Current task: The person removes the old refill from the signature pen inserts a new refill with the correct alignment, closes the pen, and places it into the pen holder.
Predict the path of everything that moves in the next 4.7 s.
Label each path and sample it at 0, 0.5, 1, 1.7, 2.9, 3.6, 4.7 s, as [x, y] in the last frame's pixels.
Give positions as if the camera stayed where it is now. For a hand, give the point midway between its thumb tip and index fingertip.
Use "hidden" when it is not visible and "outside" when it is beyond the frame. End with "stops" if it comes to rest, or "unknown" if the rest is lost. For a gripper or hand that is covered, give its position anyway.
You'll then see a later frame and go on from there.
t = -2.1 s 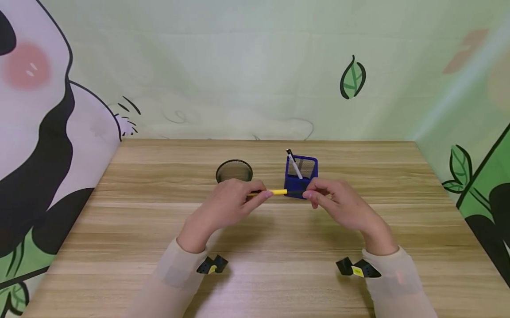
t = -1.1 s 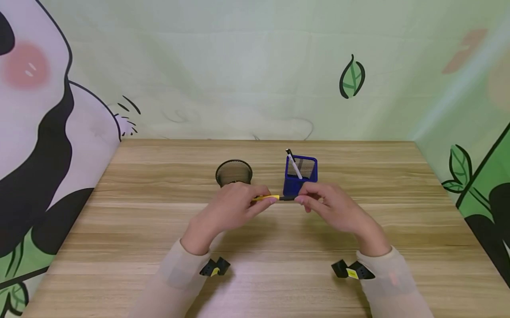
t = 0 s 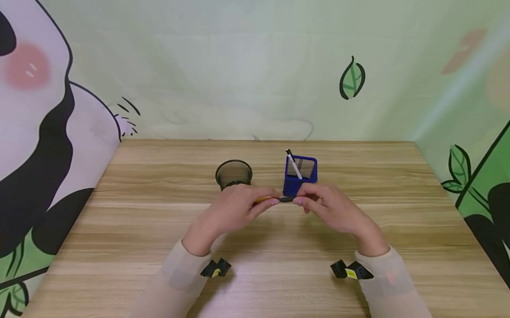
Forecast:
yellow pen barrel: [260, 201] [259, 200] [259, 199] [251, 198] [242, 198] [243, 199] [247, 198]
black pen tip section: [288, 200] [289, 199] [290, 199] [299, 198] [303, 198] [306, 202] [302, 206]
left hand: [274, 198] [273, 198] [272, 198] [265, 196] [255, 197] [257, 197] [260, 195]
right hand: [291, 201] [293, 199] [294, 199] [302, 199] [305, 197] [306, 199] [301, 204]

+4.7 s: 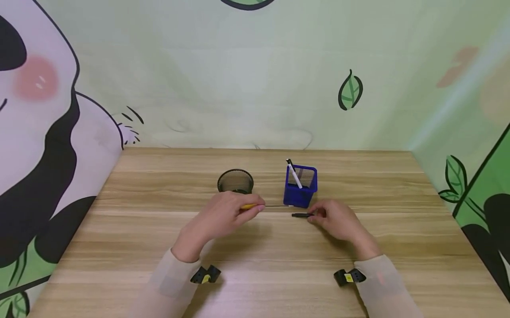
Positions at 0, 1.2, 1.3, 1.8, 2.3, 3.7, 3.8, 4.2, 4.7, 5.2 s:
yellow pen barrel: [248, 207] [247, 207] [247, 207] [247, 208] [248, 209] [238, 213] [235, 213] [226, 212] [222, 214] [219, 215]
thin pen refill: [275, 206] [274, 206] [274, 207] [274, 207] [276, 208] [272, 210] [270, 209] [270, 201] [266, 191] [261, 180]
left hand: [261, 205] [260, 206] [260, 206] [260, 206] [261, 208] [252, 211] [249, 211] [241, 211] [237, 212] [234, 212]
right hand: [301, 212] [303, 214] [303, 214] [303, 213] [297, 212] [286, 207] [287, 206] [287, 200] [283, 189] [272, 177]

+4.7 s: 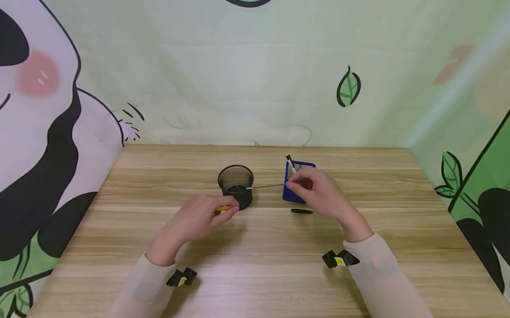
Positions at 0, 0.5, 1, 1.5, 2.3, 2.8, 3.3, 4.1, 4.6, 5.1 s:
thin pen refill: [266, 186] [260, 176] [247, 180] [244, 182] [242, 181] [246, 178] [258, 176] [266, 196] [263, 200] [263, 202]
right hand: [283, 184] [272, 173] [255, 174] [250, 175] [247, 174] [253, 170] [266, 170] [274, 186] [268, 192] [270, 197]

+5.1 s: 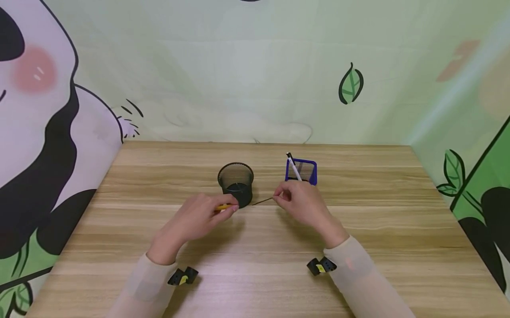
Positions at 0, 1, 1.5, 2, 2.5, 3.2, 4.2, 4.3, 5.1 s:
right hand: [271, 195] [277, 204] [277, 204] [276, 203] [266, 199] [251, 184] [242, 186] stops

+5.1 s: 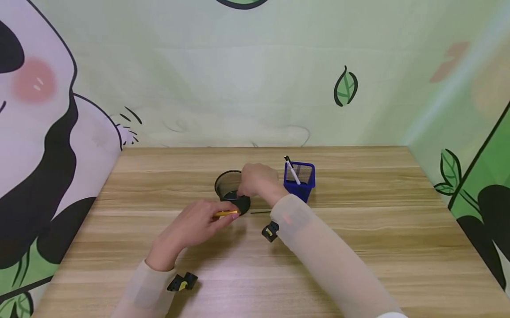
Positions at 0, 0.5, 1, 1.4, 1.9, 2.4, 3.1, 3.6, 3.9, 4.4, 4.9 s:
yellow pen barrel: [224, 214] [224, 213] [223, 212] [223, 212] [223, 212] [222, 212] [224, 210] [225, 211] [226, 210] [228, 209] [234, 205]
thin pen refill: hidden hidden hidden hidden [231, 188] [234, 184] [242, 180] [253, 183] [260, 187] [273, 193] [273, 201]
left hand: [236, 211] [237, 211] [236, 209] [236, 209] [236, 210] [236, 210] [237, 207] [238, 207] [239, 207] [241, 206] [245, 203]
right hand: [242, 190] [242, 191] [239, 191] [239, 187] [241, 183] [244, 180] [255, 178] [265, 181] [274, 186] [286, 192] [287, 198]

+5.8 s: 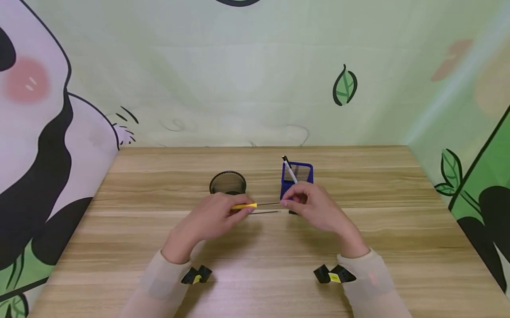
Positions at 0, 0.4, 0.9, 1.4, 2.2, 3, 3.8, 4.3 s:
right hand: [278, 201] [274, 202] [273, 203] [273, 204] [270, 207] [270, 209] [281, 206] [291, 206]

